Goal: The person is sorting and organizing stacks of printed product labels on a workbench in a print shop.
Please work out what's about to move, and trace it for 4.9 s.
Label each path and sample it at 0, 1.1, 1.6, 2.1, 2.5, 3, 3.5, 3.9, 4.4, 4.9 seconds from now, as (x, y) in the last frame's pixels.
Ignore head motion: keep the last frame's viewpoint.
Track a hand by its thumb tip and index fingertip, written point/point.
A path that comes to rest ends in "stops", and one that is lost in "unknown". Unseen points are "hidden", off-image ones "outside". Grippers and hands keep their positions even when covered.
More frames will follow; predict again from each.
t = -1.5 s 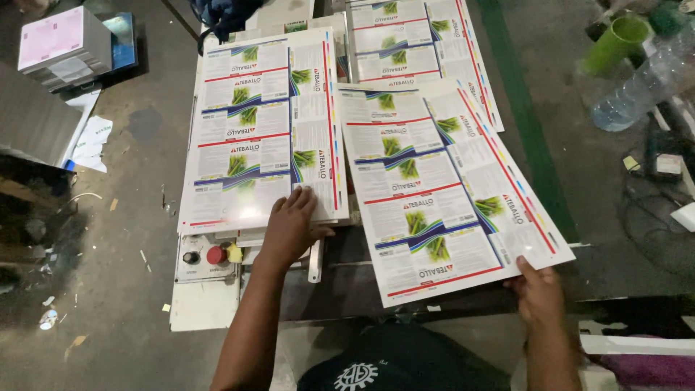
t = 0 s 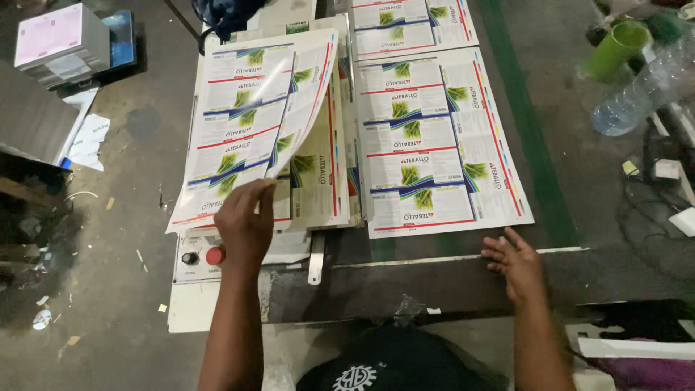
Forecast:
printed label sheet: (254, 130) (424, 195) (470, 204) (450, 184) (442, 155) (415, 58) stops
printed label sheet: hidden (258, 132) (268, 132) (268, 136) (263, 135) (255, 130) (326, 198) (409, 188) (453, 207) (451, 191)
printed label sheet: hidden hidden hidden hidden hidden hidden (236, 128) (236, 128) (239, 150) (281, 144)
left hand: (276, 186)/(272, 184) (331, 233)/(318, 205) (303, 206)/(303, 203) (301, 204)/(298, 204) (282, 195)/(277, 194) (278, 186)/(279, 185) (405, 274)/(405, 258) (329, 225)/(327, 209) (308, 215)/(309, 214) (303, 206)/(298, 204)
right hand: (501, 239)/(504, 228) (518, 258)/(518, 248) (552, 285)/(554, 276) (520, 264)/(522, 256) (517, 245)/(519, 235) (486, 249)/(484, 237) (425, 256)/(415, 250) (506, 256)/(502, 247) (548, 282)/(547, 264) (530, 275)/(530, 267)

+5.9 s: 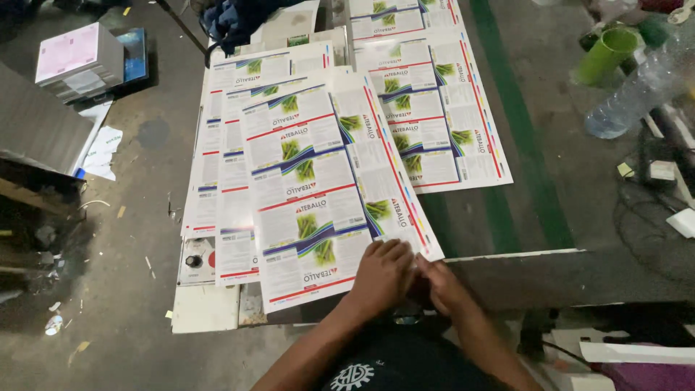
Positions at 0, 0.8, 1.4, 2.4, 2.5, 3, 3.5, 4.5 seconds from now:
printed label sheet: (331, 187) (461, 199) (445, 193) (395, 69) stops
printed label sheet: (241, 174) (277, 164) (272, 158) (327, 189) (329, 189) (408, 195) (454, 206) (430, 170)
printed label sheet: hidden hidden hidden (242, 131) (242, 131) (242, 131) (258, 139) (270, 161)
left hand: (414, 270)/(409, 258) (329, 252)/(330, 225) (309, 217)/(307, 213) (418, 267)/(409, 253) (408, 259)/(401, 247) (324, 227)/(307, 199) (308, 221)/(305, 213) (317, 220)/(314, 219)
right hand: (421, 260)/(410, 253) (550, 273)/(553, 260) (530, 279)/(535, 264) (425, 273)/(413, 272) (420, 268)/(410, 267) (515, 263)/(514, 253) (555, 285)/(553, 278) (506, 247)/(506, 242)

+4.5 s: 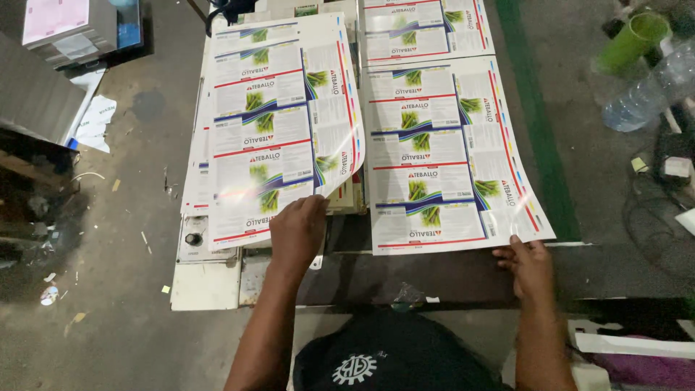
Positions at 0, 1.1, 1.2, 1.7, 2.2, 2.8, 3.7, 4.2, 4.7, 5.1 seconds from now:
printed label sheet: (447, 157) (437, 55) (437, 55) (437, 55) (437, 55) (437, 55) hidden hidden hidden hidden
printed label sheet: (285, 141) (407, 193) (424, 191) (475, 196) (465, 191) (448, 149) (433, 59) stops
printed label sheet: hidden (267, 114) (267, 114) (267, 114) (272, 114) (272, 122) (388, 182) (452, 187) (462, 187) (450, 172)
printed label sheet: hidden hidden hidden hidden hidden hidden (263, 114) (263, 114) (274, 114) (276, 125)
left hand: (324, 204)/(321, 202) (341, 207)/(342, 196) (334, 203)/(328, 184) (323, 209)/(317, 190) (316, 197)/(313, 195) (306, 186)/(302, 186) (365, 218)/(362, 210) (334, 212)/(323, 183) (310, 182)/(310, 178) (318, 186)/(315, 186)
right hand: (513, 238)/(512, 233) (498, 251)/(501, 239) (515, 253)/(518, 242) (555, 272)/(559, 259) (541, 273)/(544, 260) (514, 236)/(512, 229) (477, 247)/(473, 237) (535, 266)/(537, 253) (540, 279)/(542, 268) (522, 264)/(525, 254)

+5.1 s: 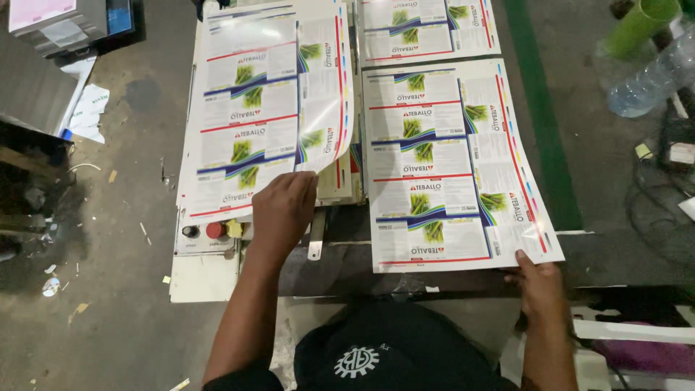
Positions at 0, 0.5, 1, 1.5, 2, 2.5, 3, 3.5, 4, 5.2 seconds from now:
printed label sheet: (451, 165) (426, 26) (426, 26) (426, 26) (426, 26) (426, 26) (426, 26) (426, 26) (426, 26) hidden
printed label sheet: (269, 117) (284, 135) (344, 170) (425, 179) (464, 184) (456, 178) (442, 150) (409, 96) stops
printed label sheet: hidden hidden (240, 104) (240, 104) (262, 103) (278, 116) (270, 130) (276, 145) (337, 174) (441, 223)
printed label sheet: hidden hidden hidden hidden hidden hidden hidden hidden (223, 109) (246, 120)
left hand: (314, 180)/(311, 180) (341, 200)/(338, 197) (411, 256)/(415, 239) (330, 199)/(321, 170) (314, 175)/(311, 174) (323, 189)/(318, 188) (333, 197)/(330, 196) (354, 218)/(352, 213) (416, 242)/(411, 230) (291, 177)/(289, 180)
right hand: (519, 253)/(522, 243) (513, 234)/(512, 224) (438, 249)/(431, 241) (526, 246)/(526, 237) (557, 266)/(556, 259) (540, 261)/(541, 255) (522, 221)/(522, 215) (507, 218)/(512, 207) (423, 249)/(418, 243) (532, 288)/(532, 278)

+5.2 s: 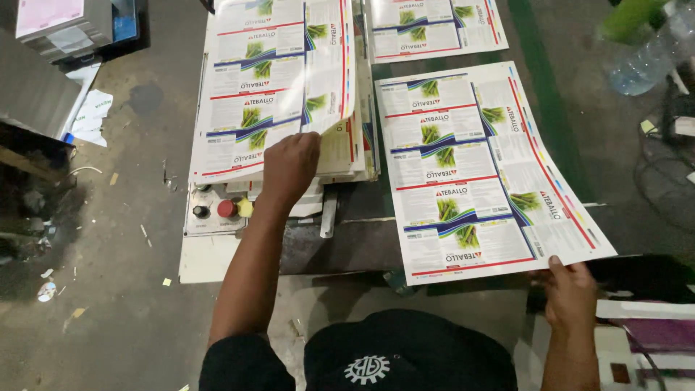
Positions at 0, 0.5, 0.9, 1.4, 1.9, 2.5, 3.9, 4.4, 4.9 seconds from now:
printed label sheet: (478, 174) (461, 136) (482, 58) (482, 58) (482, 58) (482, 58) (482, 58) hidden hidden
printed label sheet: (277, 87) (284, 131) (316, 141) (405, 164) (489, 172) (500, 153) outside stops
printed label sheet: hidden hidden hidden (299, 67) (299, 67) (316, 70) (375, 90) (417, 71) (500, 124)
left hand: (319, 147)/(317, 149) (331, 192)/(329, 187) (378, 220)/(376, 213) (403, 221)/(403, 208) (343, 180)/(333, 155) (326, 161)/(325, 160) (427, 222)/(424, 211) (384, 191)/(382, 177) (347, 183)/(338, 155)
right hand: (554, 259)/(553, 250) (516, 200)/(514, 194) (475, 205)/(472, 192) (479, 239)/(472, 234) (562, 253)/(560, 245) (558, 251)/(555, 244) (428, 214)/(418, 220) (476, 212)/(471, 208) (571, 253)/(567, 245)

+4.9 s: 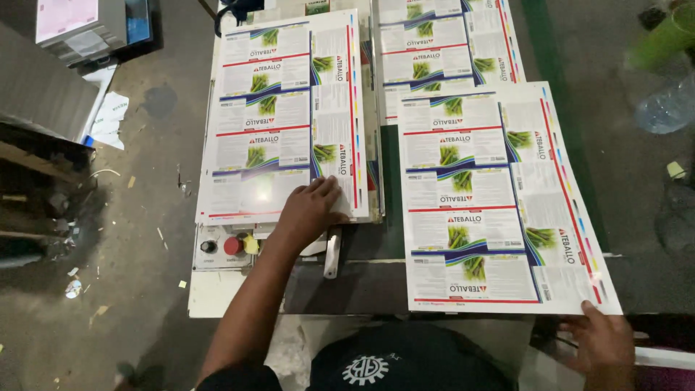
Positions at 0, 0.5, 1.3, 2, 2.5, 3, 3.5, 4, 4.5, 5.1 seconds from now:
printed label sheet: (497, 201) (480, 205) (477, 76) (477, 76) (477, 76) (477, 76) (477, 76) (477, 76) (477, 76) hidden
printed label sheet: (285, 119) (285, 121) (267, 117) (361, 179) (464, 198) (496, 200) (470, 170) (474, 136) stops
printed label sheet: hidden hidden hidden (262, 122) (262, 122) (295, 128) (294, 128) (337, 133) (373, 181) (472, 197)
left hand: (345, 218)/(337, 188) (326, 197)/(325, 195) (281, 168)/(279, 164) (378, 240)/(377, 225) (334, 221)/(330, 198) (307, 186)/(303, 188) (298, 181)/(292, 182) (329, 202)/(329, 194) (411, 260)/(409, 244) (338, 222)/(329, 192)
right hand: (583, 301)/(580, 290) (562, 298)/(557, 291) (534, 249)/(538, 238) (454, 250)/(449, 240) (561, 264)/(562, 255) (582, 291)/(582, 280) (544, 250)/(548, 239) (511, 257)/(513, 243) (446, 250)/(438, 249) (558, 266)/(559, 255)

